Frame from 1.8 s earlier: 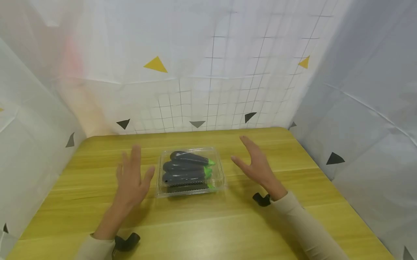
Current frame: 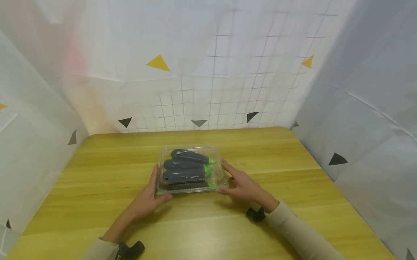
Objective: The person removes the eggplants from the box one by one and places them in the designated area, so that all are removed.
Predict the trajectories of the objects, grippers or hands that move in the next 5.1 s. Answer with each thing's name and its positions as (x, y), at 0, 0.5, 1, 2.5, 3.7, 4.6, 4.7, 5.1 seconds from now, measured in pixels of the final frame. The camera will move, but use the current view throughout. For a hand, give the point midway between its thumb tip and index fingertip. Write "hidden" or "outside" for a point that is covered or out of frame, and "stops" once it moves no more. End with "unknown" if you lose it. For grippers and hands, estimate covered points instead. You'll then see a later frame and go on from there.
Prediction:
right hand: (222, 175) (223, 175) (223, 175) (225, 172) (225, 171) (233, 165) (232, 166) (230, 170)

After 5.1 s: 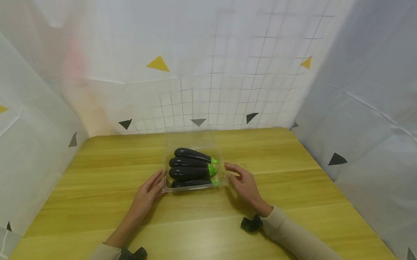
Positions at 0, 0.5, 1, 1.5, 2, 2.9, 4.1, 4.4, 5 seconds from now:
left hand: (166, 176) (165, 176) (166, 169) (171, 169) stops
right hand: (230, 171) (231, 172) (225, 157) (213, 157) (207, 157) (204, 158) (206, 155) (206, 154) (210, 150)

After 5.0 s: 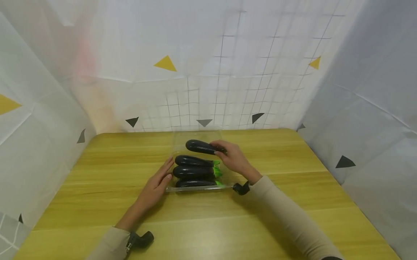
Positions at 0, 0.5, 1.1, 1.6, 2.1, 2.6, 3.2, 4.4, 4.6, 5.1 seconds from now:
dark purple eggplant with green stem: (205, 148) (212, 144) (221, 137) (226, 133) (231, 130) (235, 128) (238, 130) (239, 140) stops
right hand: (216, 149) (223, 144) (232, 137) (238, 132) (242, 128) (246, 128) (248, 128) (249, 138) stops

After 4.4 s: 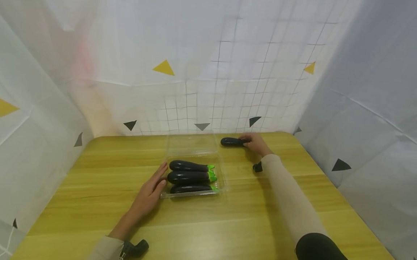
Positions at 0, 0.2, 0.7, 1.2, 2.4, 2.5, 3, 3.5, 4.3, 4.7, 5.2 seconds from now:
right hand: (246, 141) (246, 141) (245, 141) (246, 142) (235, 141) (234, 140) (225, 143) (215, 148) (202, 162) (201, 165) (198, 169)

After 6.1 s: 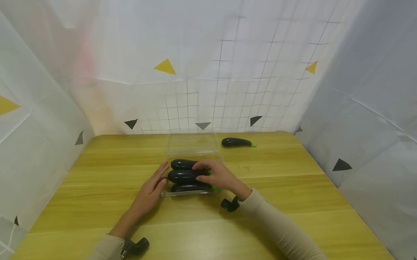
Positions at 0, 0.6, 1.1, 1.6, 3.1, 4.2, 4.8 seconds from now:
dark purple eggplant with green stem: (190, 176) (190, 176) (190, 176) (191, 176) (193, 173) (198, 167) (204, 162)
right hand: (198, 175) (199, 176) (199, 176) (200, 174) (203, 171) (209, 165) (214, 161)

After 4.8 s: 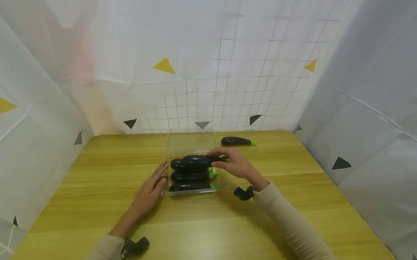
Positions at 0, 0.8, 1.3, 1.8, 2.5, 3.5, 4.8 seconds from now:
dark purple eggplant with green stem: (204, 161) (210, 157) (215, 155) (219, 153) (225, 149) (233, 145) (236, 143)
right hand: (213, 160) (220, 156) (224, 155) (229, 153) (235, 149) (243, 144) (245, 143)

